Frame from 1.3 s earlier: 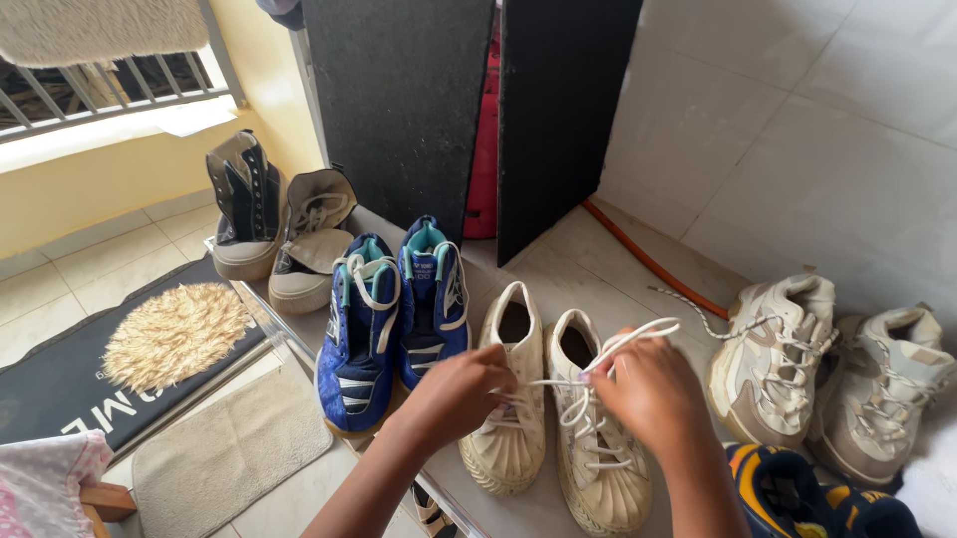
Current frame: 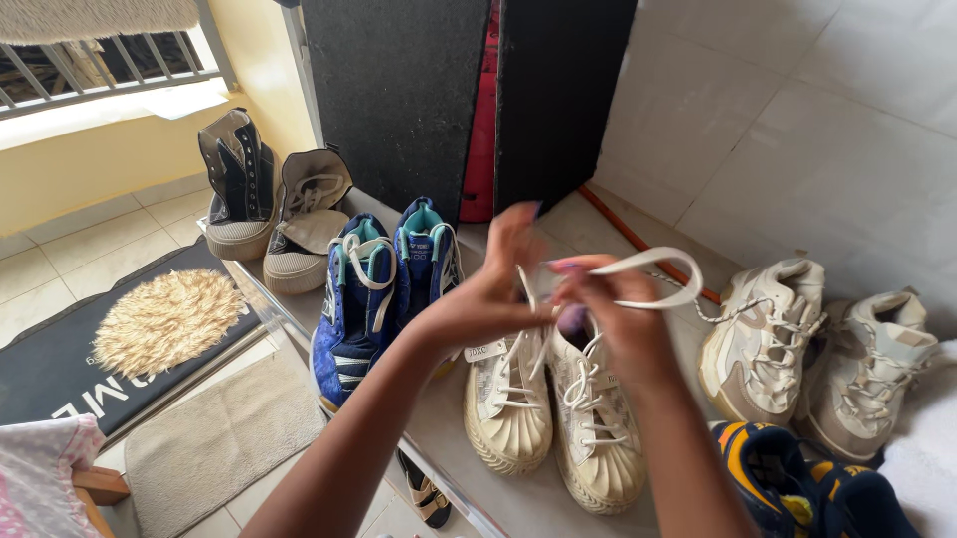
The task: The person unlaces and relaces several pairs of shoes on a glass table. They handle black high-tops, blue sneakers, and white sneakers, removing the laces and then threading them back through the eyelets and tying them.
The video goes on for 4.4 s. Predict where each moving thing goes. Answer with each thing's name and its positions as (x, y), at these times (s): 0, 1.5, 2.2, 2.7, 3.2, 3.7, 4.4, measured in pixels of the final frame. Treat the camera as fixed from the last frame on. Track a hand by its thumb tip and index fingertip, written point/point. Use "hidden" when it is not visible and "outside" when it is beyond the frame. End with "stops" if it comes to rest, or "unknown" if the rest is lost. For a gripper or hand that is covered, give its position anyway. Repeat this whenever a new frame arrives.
white flat shoelace: (628, 269) (529, 318) (641, 283) (558, 344) (593, 341) (590, 289) (611, 245)
left hand: (568, 315)/(542, 218) (542, 363)/(532, 345) (584, 322)/(554, 274) (537, 302)/(520, 282) (518, 354)/(534, 344) (563, 225)/(545, 160) (645, 193)/(652, 157)
right hand: (593, 290)/(569, 276) (554, 332)/(548, 333) (606, 286)/(584, 295) (510, 416)/(525, 393) (631, 344)/(625, 343) (602, 312)/(596, 345) (540, 297)/(530, 319)

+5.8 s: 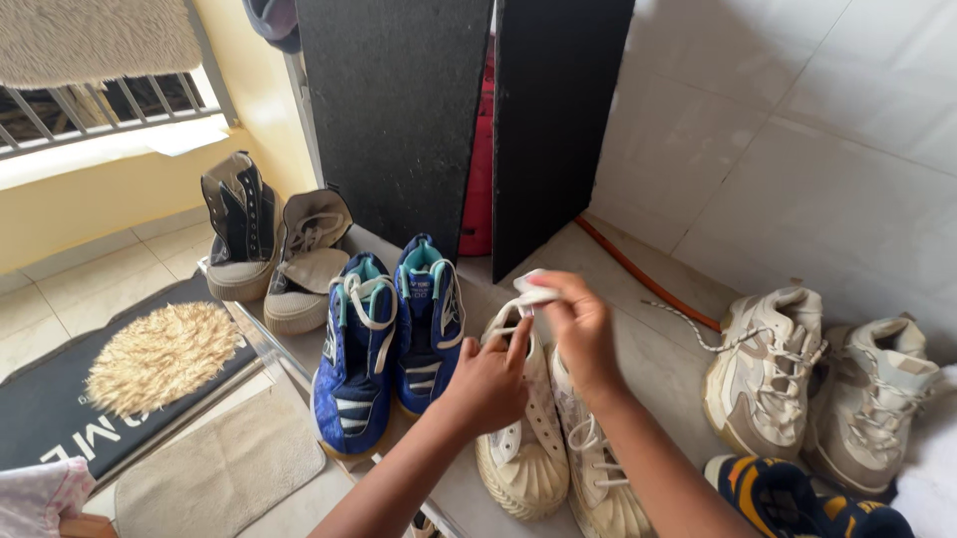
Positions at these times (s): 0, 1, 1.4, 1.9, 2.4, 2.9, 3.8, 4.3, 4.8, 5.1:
cream shell-toe sneaker: (523, 421) (508, 378) (507, 338) stops
cream shell-toe sneaker: (595, 457) (595, 457) (597, 448) (611, 474) (640, 530) (630, 531) (628, 527) (616, 523) (613, 526) (625, 535)
white flat shoelace: (528, 297) (520, 317) hidden hidden hidden hidden hidden hidden hidden hidden
white flat shoelace: (592, 445) (592, 445) (592, 445) (607, 458) (626, 505) (613, 492) (698, 472) (618, 486) (605, 504) (695, 445)
left hand: (520, 382)/(520, 316) (503, 354)/(499, 334) (555, 383)/(562, 352) (588, 444)/(598, 431) (610, 502)/(620, 454) (601, 472)/(596, 406) (596, 479)/(601, 394) (607, 470)/(612, 402) (598, 465)/(595, 412) (599, 480)/(606, 434)
right hand: (550, 300)/(531, 280) (607, 395)/(615, 342) (597, 429)/(630, 394) (620, 443)/(609, 415) (642, 486)/(628, 472) (602, 487)/(618, 467) (731, 402)/(757, 394) (607, 487)/(615, 471) (619, 483)/(629, 468) (773, 409)/(771, 416)

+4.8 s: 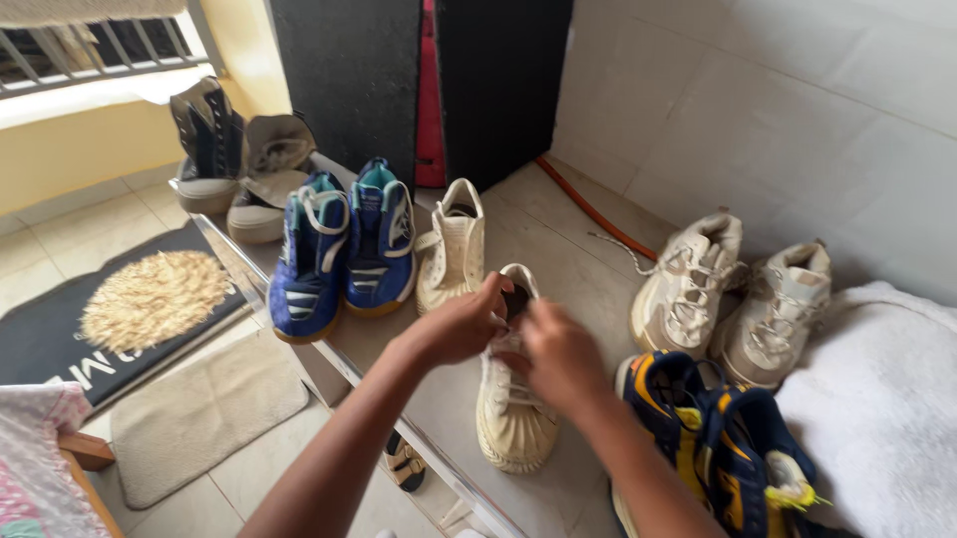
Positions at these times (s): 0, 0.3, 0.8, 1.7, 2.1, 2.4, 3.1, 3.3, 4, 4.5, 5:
cream shell-toe sneaker: (514, 377) (520, 379) (519, 377) (501, 367) (503, 373) (494, 372) (516, 364) stops
white flat shoelace: (514, 366) (598, 322) (535, 356) (495, 339) (583, 357) (500, 370) (565, 348) (613, 346) (529, 379) (538, 382) (562, 356)
left hand: (504, 327)/(507, 287) (500, 334)/(513, 302) (498, 334)/(507, 311) (492, 325)/(497, 309) (491, 341)/(500, 331) (494, 341)/(496, 334) (503, 339)/(500, 334) (504, 337)/(501, 331) (503, 368)/(502, 332) (514, 398)/(514, 386) (585, 357)/(570, 326)
right hand: (525, 347)/(533, 333) (661, 285)/(660, 293) (555, 330)/(557, 332) (490, 359)/(500, 350) (679, 314)/(700, 322) (511, 353)/(509, 353) (644, 308)/(626, 303) (748, 259)/(752, 275) (545, 364)/(566, 354) (557, 359)/(544, 367) (554, 368)/(545, 356)

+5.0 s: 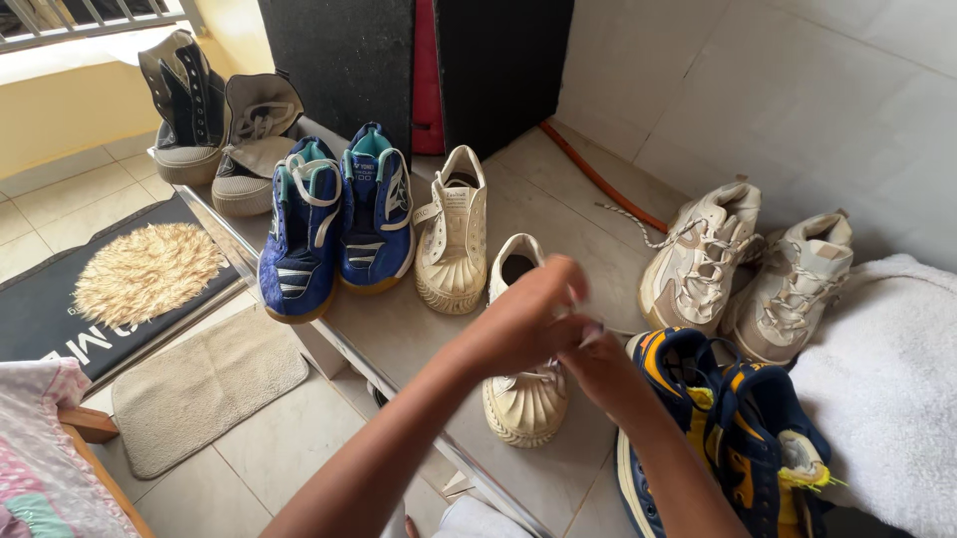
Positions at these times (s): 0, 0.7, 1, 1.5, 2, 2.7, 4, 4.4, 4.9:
white flat shoelace: (568, 332) (652, 283) (684, 283) (550, 297) (636, 339) (634, 278) (578, 122) (520, 254) (533, 271)
left hand: (594, 333)/(578, 301) (621, 299)/(658, 214) (553, 318)/(558, 324) (552, 315)/(560, 274) (525, 369)/(532, 366) (575, 384)/(561, 376) (598, 212)/(593, 195) (504, 302)/(516, 246) (528, 336)/(503, 285)
right hand: (558, 343)/(549, 330) (578, 303)/(567, 275) (749, 242)/(725, 249) (507, 366)/(521, 353) (818, 215)/(804, 261) (732, 215)/(714, 227) (545, 216)/(529, 209) (523, 292)/(514, 276) (546, 270)/(537, 254)

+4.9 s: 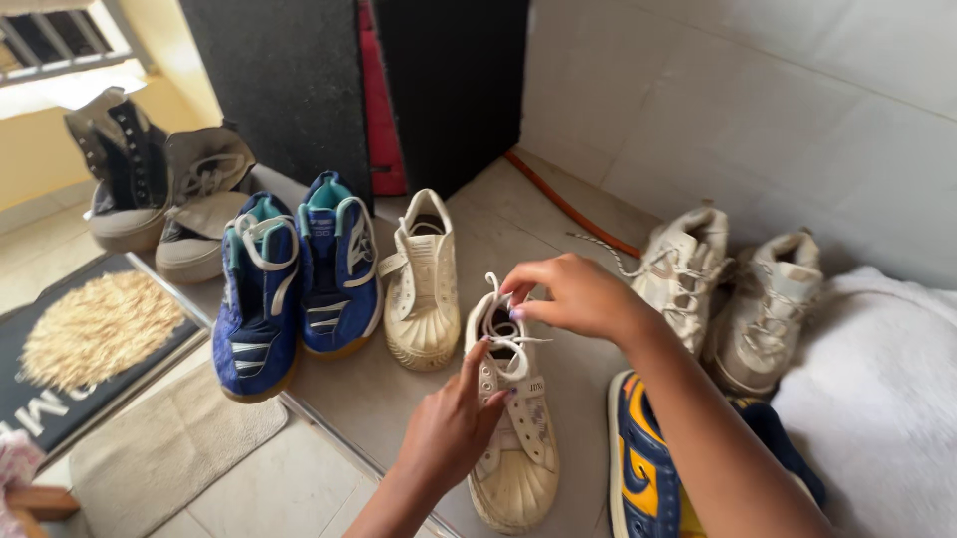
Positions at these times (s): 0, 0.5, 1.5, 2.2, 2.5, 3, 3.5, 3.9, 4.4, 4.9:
cream shell-toe sneaker: (423, 284) (401, 247) (511, 179) stops
cream shell-toe sneaker: (510, 414) (479, 262) (590, 195) stops
white flat shoelace: (505, 324) (467, 193) hidden hidden hidden hidden hidden hidden hidden hidden
chunky white and beige sneaker: (677, 278) (677, 278) (670, 298) (468, 370) (439, 400) (444, 426) (461, 415) stops
chunky white and beige sneaker: (767, 314) (767, 314) (761, 300) (570, 360) (536, 461) stops
speckled white shoelace: (685, 282) (685, 282) (685, 282) (685, 282) (448, 386) (456, 386) (468, 362) (494, 343) (486, 320) (493, 327)
left hand: (506, 397)/(475, 340) (471, 243)/(448, 190) (709, 259)/(688, 230) (460, 314)/(442, 328) (405, 382)/(406, 347) (447, 408)/(438, 394) (419, 397)/(425, 383) (417, 383)/(420, 369) (413, 373)/(409, 367) (447, 427)/(436, 414)
right hand: (518, 324)/(507, 304) (594, 271)/(585, 256) (743, 280)/(751, 244) (544, 319)/(546, 307) (464, 362)/(455, 323) (460, 428)/(461, 410) (472, 417)/(476, 397) (519, 351)/(506, 348) (513, 332)/(509, 334) (500, 372)/(482, 347)

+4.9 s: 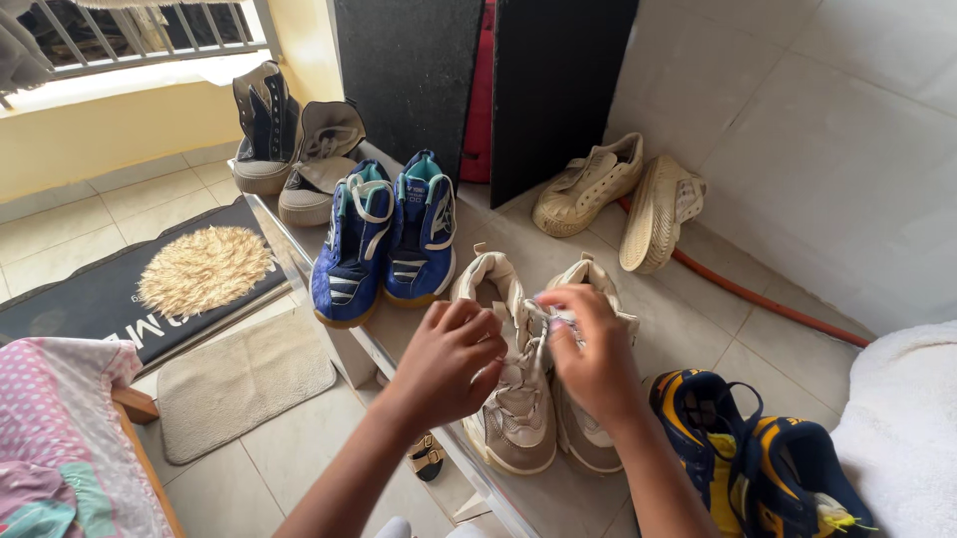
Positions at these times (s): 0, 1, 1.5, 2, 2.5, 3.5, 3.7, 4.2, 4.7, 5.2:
chunky white and beige sneaker: (507, 365) (484, 384) (480, 383) (492, 376) (501, 374) (477, 350) (473, 350) (480, 350) (489, 349) (493, 343)
speckled white shoelace: (541, 320) (509, 317) (503, 344) (458, 315) (511, 347) (468, 329) (453, 342) (466, 351) (388, 349) (503, 372)
left hand: (501, 366)/(494, 353) (503, 321)/(500, 332) (504, 333)/(482, 302) (421, 281)/(426, 279) (493, 396)/(513, 322) (464, 312)/(454, 316) (419, 325)/(409, 320) (439, 342)/(438, 333) (241, 266)/(257, 262) (508, 407)/(513, 314)
right hand: (554, 329)/(542, 304) (527, 316)/(502, 305) (516, 331)/(514, 327) (497, 320)/(508, 311) (502, 379)/(518, 353) (487, 357)/(490, 331) (491, 356)/(497, 339) (501, 355)/(505, 341) (507, 354)/(517, 345) (502, 373)/(512, 363)

